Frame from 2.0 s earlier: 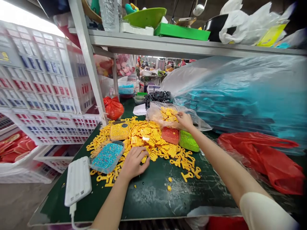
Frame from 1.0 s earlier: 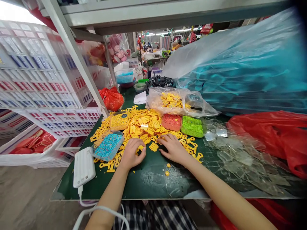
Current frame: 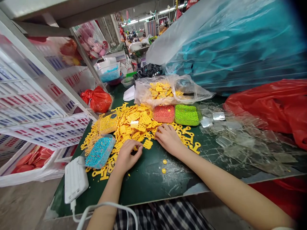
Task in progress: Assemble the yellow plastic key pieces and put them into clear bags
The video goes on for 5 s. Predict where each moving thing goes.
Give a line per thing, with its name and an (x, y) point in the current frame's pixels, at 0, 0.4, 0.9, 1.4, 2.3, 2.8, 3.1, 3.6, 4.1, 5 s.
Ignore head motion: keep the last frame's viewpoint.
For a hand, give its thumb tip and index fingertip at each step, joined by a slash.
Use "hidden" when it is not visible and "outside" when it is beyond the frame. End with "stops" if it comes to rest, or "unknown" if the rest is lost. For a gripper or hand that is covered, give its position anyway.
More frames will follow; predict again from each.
yellow plastic key piece: (148, 144) (146, 145) (146, 146) (151, 148) (150, 155) (149, 154) (151, 154) (150, 152) (145, 154) (146, 154)
left hand: (142, 146)/(142, 147) (144, 146)/(143, 142) (146, 148)/(146, 145) (145, 149)/(146, 149) (148, 152)/(145, 154) (98, 138)/(102, 139) (103, 154)/(106, 151) (104, 151)/(103, 154) (134, 147)/(133, 147) (150, 148)/(150, 149)
right hand: (155, 136)/(156, 137) (148, 143)/(147, 143) (148, 146)/(148, 147) (153, 151)/(147, 145) (148, 159)/(151, 152) (150, 158)/(146, 156) (150, 160)/(151, 157) (153, 157)/(151, 149) (149, 161)/(149, 148) (148, 159)/(151, 150)

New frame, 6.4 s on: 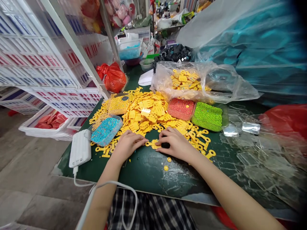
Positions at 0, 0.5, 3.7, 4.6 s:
left hand: (148, 139)/(145, 143) (146, 142)/(142, 143) (154, 140)/(152, 142) (155, 146)/(155, 145)

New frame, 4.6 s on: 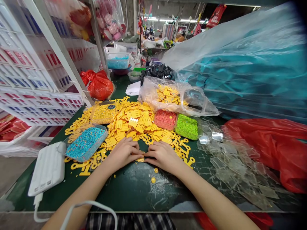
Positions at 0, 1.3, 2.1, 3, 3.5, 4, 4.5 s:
left hand: (143, 157)/(143, 156) (144, 156)/(142, 156) (123, 105)/(120, 106) unknown
right hand: (144, 161)/(145, 158) (144, 162)/(145, 158) (143, 159)/(150, 156) (147, 157)/(151, 155) (146, 161)/(149, 158) (144, 162)/(147, 159) (144, 160)/(147, 161)

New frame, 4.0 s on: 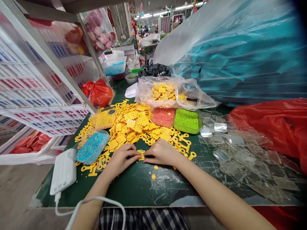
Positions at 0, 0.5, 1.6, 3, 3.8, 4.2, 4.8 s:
left hand: (140, 155)/(140, 157) (142, 156)/(142, 157) (143, 157)/(145, 155) (140, 143)/(142, 140) (189, 127)/(193, 127) (194, 126)/(191, 127) (139, 156)/(139, 156)
right hand: (144, 161)/(147, 157) (143, 159)/(148, 159) (151, 157)/(151, 158) (142, 155)/(146, 155) (128, 179)/(141, 169) (130, 173)/(143, 166) (149, 156)/(150, 158)

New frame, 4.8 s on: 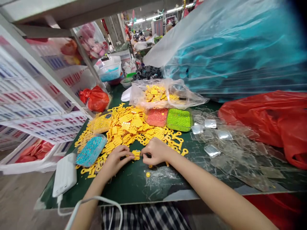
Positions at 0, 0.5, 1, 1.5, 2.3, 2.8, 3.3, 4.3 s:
clear plastic cover: hidden hidden hidden hidden hidden hidden (198, 118) (134, 140)
left hand: (133, 156)/(134, 157) (136, 161)/(138, 159) (138, 162)/(139, 158) (139, 163)/(139, 160) (171, 121)/(168, 123) (207, 133)/(203, 130) (199, 119)/(199, 121) (133, 142)/(134, 141)
right hand: (143, 155)/(145, 157) (143, 160)/(140, 161) (143, 160)/(142, 162) (144, 159)/(143, 161) (141, 145)/(141, 142) unknown

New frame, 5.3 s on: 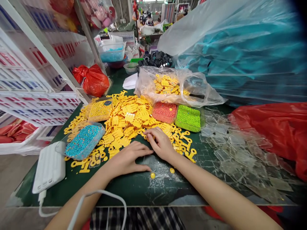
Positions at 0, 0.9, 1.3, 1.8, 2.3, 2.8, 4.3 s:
clear plastic cover: hidden (139, 149) (139, 143) (136, 144) (136, 143) (137, 148) (139, 152)
left hand: (150, 170)/(155, 154) (137, 146)/(139, 146) (132, 144)/(140, 140) (138, 149)/(141, 138) (134, 141)/(137, 132) (138, 154)/(142, 142) (135, 156)/(142, 143)
right hand: (148, 134)/(143, 136) (139, 144)/(142, 153) (139, 143)/(142, 147) (138, 145)/(141, 147) (138, 142)/(142, 146) (136, 147)/(140, 151) (142, 156)/(142, 150)

